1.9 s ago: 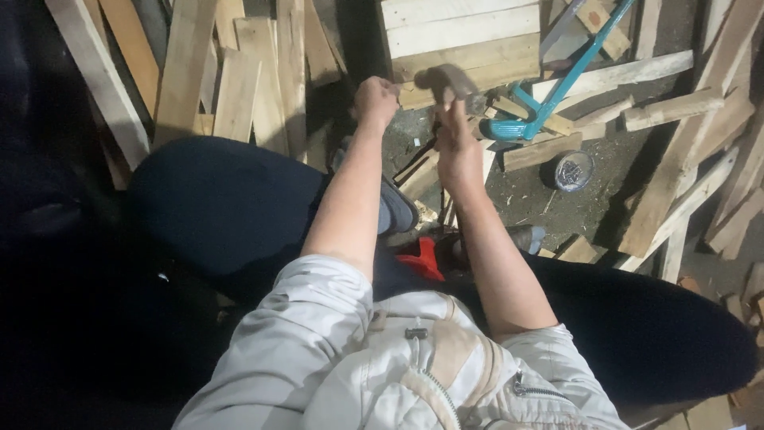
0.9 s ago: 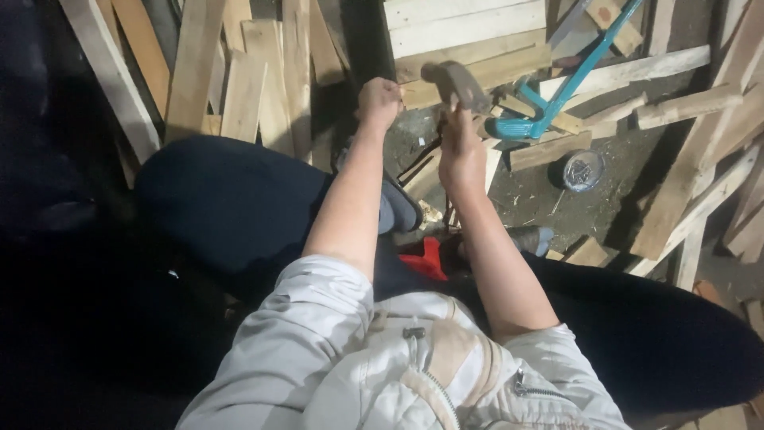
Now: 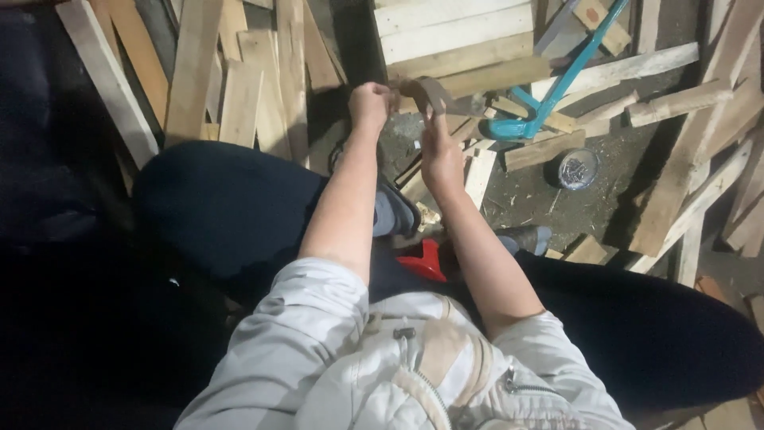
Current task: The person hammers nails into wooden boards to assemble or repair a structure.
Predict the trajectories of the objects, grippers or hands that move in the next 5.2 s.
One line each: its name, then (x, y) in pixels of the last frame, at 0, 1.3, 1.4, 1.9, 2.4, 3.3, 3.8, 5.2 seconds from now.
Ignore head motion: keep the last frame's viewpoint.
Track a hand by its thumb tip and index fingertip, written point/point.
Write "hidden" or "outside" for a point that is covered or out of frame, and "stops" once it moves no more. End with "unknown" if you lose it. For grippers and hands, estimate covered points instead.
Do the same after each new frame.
claw hammer: (433, 117) (455, 137) (442, 132) (449, 132) (476, 124) (476, 122) (474, 137) (473, 128)
left hand: (390, 96)/(392, 96) (389, 91)/(394, 93) (383, 92)/(390, 103) (389, 91)/(394, 96) (423, 96)/(389, 92) (413, 87)/(391, 91) (379, 107)/(391, 103) (395, 90)/(394, 98)
right hand: (428, 131)/(441, 99) (454, 121)/(469, 101) (438, 124)/(454, 103) (445, 124)/(454, 103) (471, 124)/(499, 94) (470, 127)/(496, 95) (470, 127)/(484, 103) (469, 113)/(484, 92)

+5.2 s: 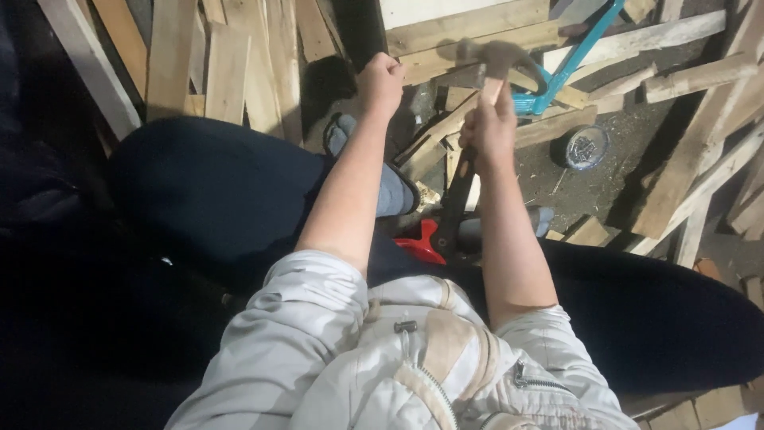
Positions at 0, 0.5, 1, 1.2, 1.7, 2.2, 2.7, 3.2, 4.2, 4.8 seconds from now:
claw hammer: (485, 110) (490, 114) (453, 121) (453, 119) (452, 120) (450, 117) (474, 106) (502, 83) (445, 101) (456, 95)
right hand: (482, 94)/(498, 70) (485, 100)/(507, 74) (453, 112)/(468, 84) (452, 112)/(461, 85) (446, 109)/(460, 80) (447, 105)/(465, 78) (477, 97)/(504, 73) (493, 93)/(520, 54) (442, 116)/(453, 77) (439, 103)/(459, 70)

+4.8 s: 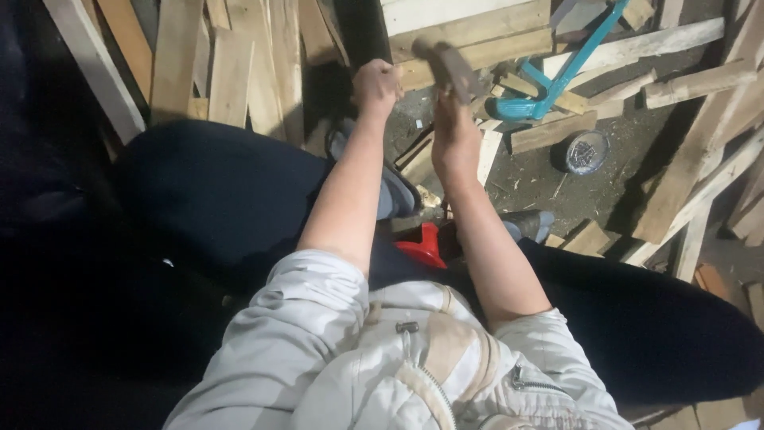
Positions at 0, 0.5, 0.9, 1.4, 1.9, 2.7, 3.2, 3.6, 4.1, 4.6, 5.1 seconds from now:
claw hammer: (452, 100) (468, 95) (465, 94) (457, 88) (706, 214) (489, 201) stops
left hand: (395, 72)/(398, 83) (396, 68)/(400, 76) (388, 73)/(400, 80) (387, 69)/(391, 75) (526, 57)/(538, 28) (509, 56)/(533, 5) (488, 83)/(512, 32) (490, 81)/(512, 37) stops
right hand: (436, 108)/(455, 75) (452, 101)/(469, 73) (452, 96)/(459, 66) (442, 103)/(456, 72) (714, 205)/outside (498, 202)/(506, 167) (606, 190)/(597, 172) (593, 177)/(604, 157) (593, 175)/(598, 157) (585, 174)/(592, 156) (584, 173)/(588, 161)

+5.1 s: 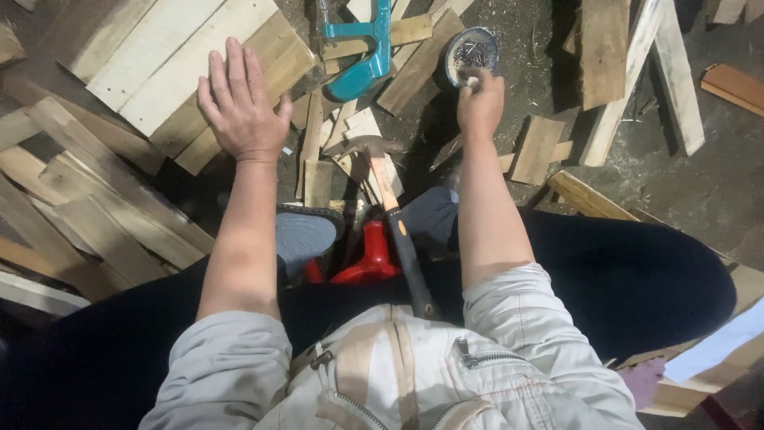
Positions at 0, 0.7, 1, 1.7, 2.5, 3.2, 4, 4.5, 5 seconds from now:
claw hammer: (387, 197) (387, 197) (387, 197) (387, 197) (387, 197) (385, 189) (325, 86) (329, 73) (338, 73)
small metal nail: hidden (465, 74) (462, 65) (279, 64) (266, 65) hidden hidden hidden hidden
left hand: (281, 87)/(245, 47) (281, 87)/(246, 47) (282, 85)/(244, 46) (277, 87)/(232, 54) (259, 65)/(260, 66) (259, 65)/(260, 70) (265, 67)/(271, 74) (264, 64)/(253, 66) (268, 79)/(265, 69)
right hand: (468, 90)/(464, 76) (460, 85)/(456, 83) (465, 68)/(465, 67) (284, 67)/(280, 68) (275, 62)/(272, 67) (346, 205)/(371, 147) (334, 135)/(294, 92) (342, 127)/(293, 86) (350, 124)/(308, 82)

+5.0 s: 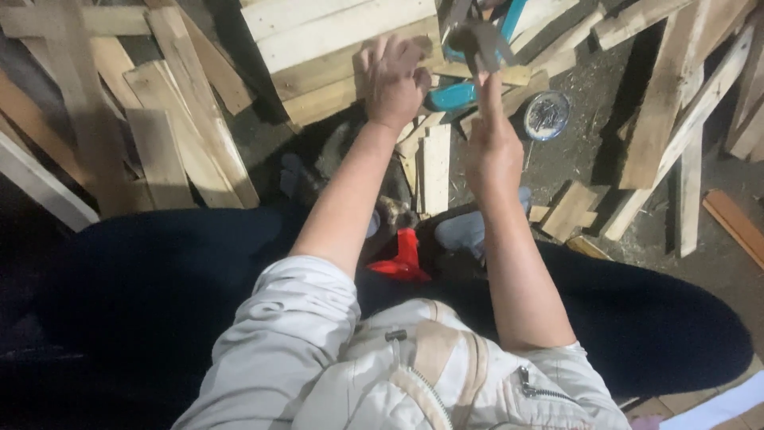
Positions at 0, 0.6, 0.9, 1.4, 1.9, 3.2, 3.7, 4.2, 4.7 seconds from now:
claw hammer: (483, 84) (470, 93) (474, 90) (481, 91) (471, 96) stops
left hand: (416, 69)/(425, 59) (379, 69)/(383, 12) (369, 74)/(385, 13) (385, 71)/(380, 13) (386, 63)/(383, 14) (417, 59)/(428, 64) (419, 55)/(426, 49) (432, 50)/(433, 57) (433, 53)/(438, 58)
right hand: (485, 125)/(500, 74) (467, 135)/(489, 87) (469, 131)/(492, 85) (476, 128)/(498, 89) (473, 134)/(481, 91) (479, 133)/(506, 90) stops

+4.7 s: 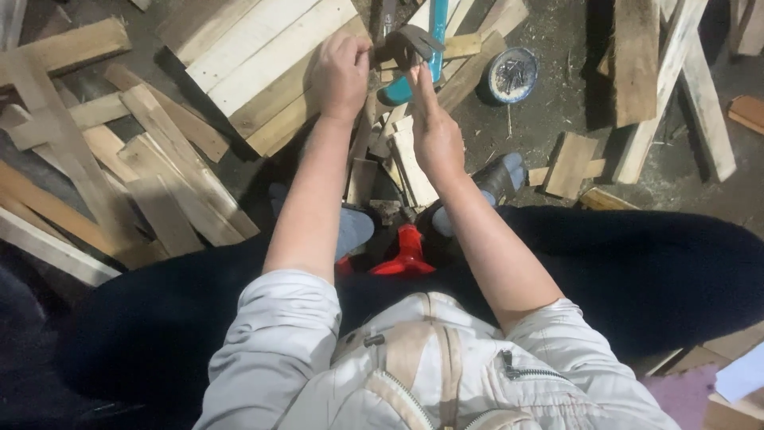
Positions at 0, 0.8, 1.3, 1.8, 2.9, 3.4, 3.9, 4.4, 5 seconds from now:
claw hammer: (417, 81) (413, 83) (398, 85) (399, 86) (373, 81) (380, 83) (384, 82) (405, 69) (406, 86)
left hand: (360, 51)/(366, 54) (369, 53)/(364, 51) (368, 51)/(364, 62) (362, 52)/(357, 54) (324, 80)/(309, 26) (311, 90)/(302, 32) (304, 97)/(304, 29) (320, 76)/(309, 29) (359, 86)/(352, 43)
right hand: (420, 112)/(426, 69) (421, 117)/(421, 68) (421, 122)/(400, 72) (417, 114)/(398, 73) (399, 107)/(367, 70) (399, 109)/(379, 70) (409, 115)/(381, 70) (427, 109)/(410, 61) (418, 119)/(413, 67)

